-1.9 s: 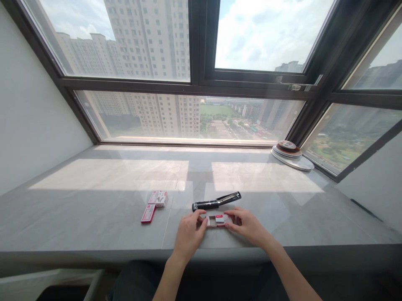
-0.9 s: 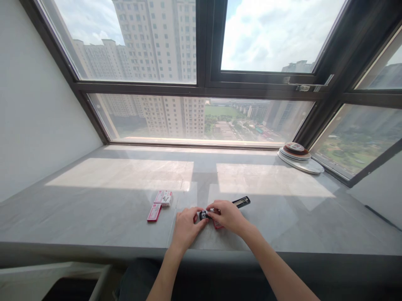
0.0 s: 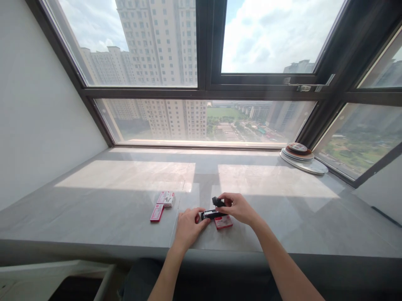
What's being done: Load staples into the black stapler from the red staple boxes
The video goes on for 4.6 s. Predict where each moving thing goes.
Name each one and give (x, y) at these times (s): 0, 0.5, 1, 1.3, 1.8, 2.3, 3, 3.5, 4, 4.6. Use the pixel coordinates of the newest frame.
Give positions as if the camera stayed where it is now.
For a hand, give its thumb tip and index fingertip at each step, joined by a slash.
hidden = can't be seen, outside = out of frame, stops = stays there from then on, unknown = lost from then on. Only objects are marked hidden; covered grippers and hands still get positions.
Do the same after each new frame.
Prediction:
black stapler: (215, 210) (222, 208) (234, 217) (221, 218) (221, 218) (222, 216) (222, 218) (223, 218) (223, 219) (225, 216)
red staple box: (223, 222) (223, 222) (202, 223) (212, 224) (215, 231) (215, 231) (215, 231) (215, 231) (215, 231) (219, 233)
red staple box: (157, 212) (157, 212) (157, 212) (157, 212) (171, 223) (215, 223) (216, 227) stops
red staple box: (161, 198) (161, 198) (161, 198) (161, 198) (161, 198) (161, 198) (165, 221) (216, 223) (214, 222) (217, 220)
small white patterned box: (169, 198) (169, 198) (169, 198) (169, 198) (169, 198) (169, 198) (169, 198) (169, 198) (173, 200) (214, 205)
left hand: (208, 220)/(206, 213) (206, 223)/(214, 213) (200, 233)/(203, 209) (214, 234)/(213, 209) (177, 230)/(171, 213) (222, 240)/(220, 215) (167, 227)/(165, 215) (224, 237)/(221, 213) (173, 197)/(171, 197) (214, 207)/(214, 203)
right hand: (218, 209)/(220, 204) (223, 208)/(225, 204) (236, 215)/(233, 209) (222, 216)/(221, 208) (223, 216)/(223, 208) (224, 216)/(223, 211) (224, 217)/(224, 210) (224, 217)/(223, 216) (222, 236)/(229, 215) (223, 236)/(220, 216)

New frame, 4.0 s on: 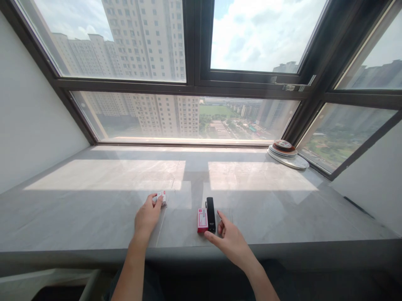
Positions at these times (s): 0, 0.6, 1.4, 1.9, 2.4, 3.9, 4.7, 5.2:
black stapler: (211, 215) (213, 212) (259, 204) (283, 200) stops
red staple box: (202, 231) (205, 229) (278, 210) stops
red staple box: (202, 227) (205, 225) (279, 207) stops
red staple box: (202, 218) (205, 216) (279, 202) stops
small white patterned box: (161, 198) (202, 201) (268, 191) stops
left hand: (161, 196)/(159, 196) (203, 203)/(203, 199) (277, 192)/(271, 193) (264, 209)/(254, 193) (184, 213)/(185, 206) (179, 216)/(180, 213) stops
right hand: (209, 232)/(218, 211) (210, 232)/(208, 212) unknown

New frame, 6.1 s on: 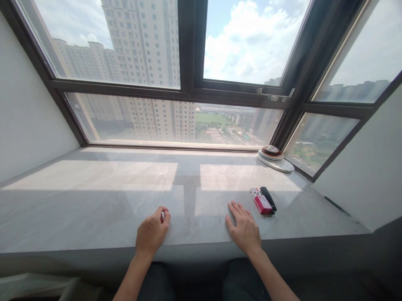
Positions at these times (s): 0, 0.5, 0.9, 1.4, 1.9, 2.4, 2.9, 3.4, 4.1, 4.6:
black stapler: (268, 199) (268, 199) (268, 199) (268, 199) (268, 199) (268, 199) (243, 200) (214, 202) (220, 205) (217, 205)
red staple box: (262, 209) (262, 209) (262, 209) (262, 209) (262, 209) (250, 211) (237, 212) (216, 212) (186, 211) (191, 207)
red staple box: (263, 206) (263, 206) (263, 206) (263, 206) (263, 206) (251, 207) (237, 208) (209, 205) (164, 200) (164, 200)
red staple box: (264, 201) (264, 201) (264, 201) (264, 201) (264, 201) (264, 201) (238, 203) (189, 206) (156, 206) (150, 218)
small white patterned box: (255, 192) (255, 192) (255, 192) (255, 192) (255, 192) (255, 192) (233, 194) (191, 195) stops
left hand: (166, 213)/(167, 214) (194, 216)/(193, 200) (195, 214)/(194, 199) (195, 208)/(193, 195) (196, 207)/(193, 194) (200, 217)/(197, 201) (200, 214)/(197, 202) (195, 209)/(184, 197) (159, 206)/(151, 206) (195, 208)/(193, 199)
right hand: (231, 217)/(230, 204) (230, 217)/(229, 203) (224, 213)/(228, 200) (220, 212)/(222, 199) (220, 213)/(223, 199) (254, 199)/(253, 194) (245, 200)/(242, 204) (214, 201)/(212, 206) (220, 203)/(219, 209) (215, 206)/(217, 213)

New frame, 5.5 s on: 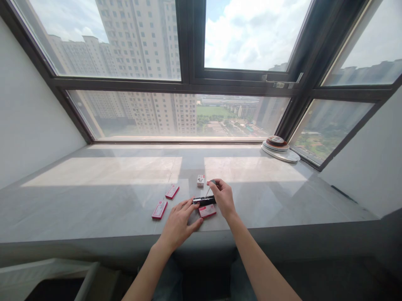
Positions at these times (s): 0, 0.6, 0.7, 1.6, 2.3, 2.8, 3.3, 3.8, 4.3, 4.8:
black stapler: (206, 199) (216, 198) (216, 198) (216, 198) (216, 198) (206, 196) (201, 196) (202, 197) (214, 197) (203, 198)
red staple box: (207, 211) (204, 212) (207, 212) (196, 211) (204, 211) (206, 210) (202, 212) (169, 208) hidden hidden
small white patterned box: (201, 181) (201, 181) (201, 181) (201, 181) (201, 181) (201, 181) (201, 181) (201, 181) (201, 181) (195, 191)
left hand: (201, 219)/(201, 206) (200, 218)/(200, 210) (198, 218)/(198, 210) (196, 218)/(199, 207) (197, 209)/(198, 210) (204, 208)/(201, 207) (203, 216)/(201, 213) (173, 209)/(173, 195) (201, 191)/(197, 178) (197, 204)/(198, 191)
right hand: (211, 184)/(209, 185) (212, 207)/(216, 214) (214, 207)/(217, 214) (196, 206)/(195, 207) (217, 208)/(221, 212) (208, 194)/(211, 190) (202, 199)/(205, 194) (203, 199)/(204, 194) (212, 194)/(217, 202) (203, 199)/(202, 203)

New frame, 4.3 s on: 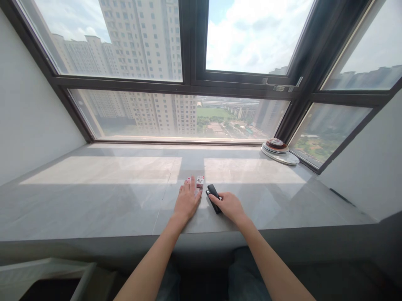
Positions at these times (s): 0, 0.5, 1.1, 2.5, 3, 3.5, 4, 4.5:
black stapler: (214, 198) (203, 199) (157, 198) stops
small white patterned box: (200, 181) (195, 192) (150, 191) stops
left hand: (201, 192)/(196, 178) (196, 205)/(198, 192) (149, 202)/(154, 191) (194, 206)/(192, 193) (195, 202)/(193, 190) unknown
right hand: (212, 195)/(216, 204) (202, 199)/(201, 203) (155, 200)/(160, 196) (206, 204)/(210, 191) stops

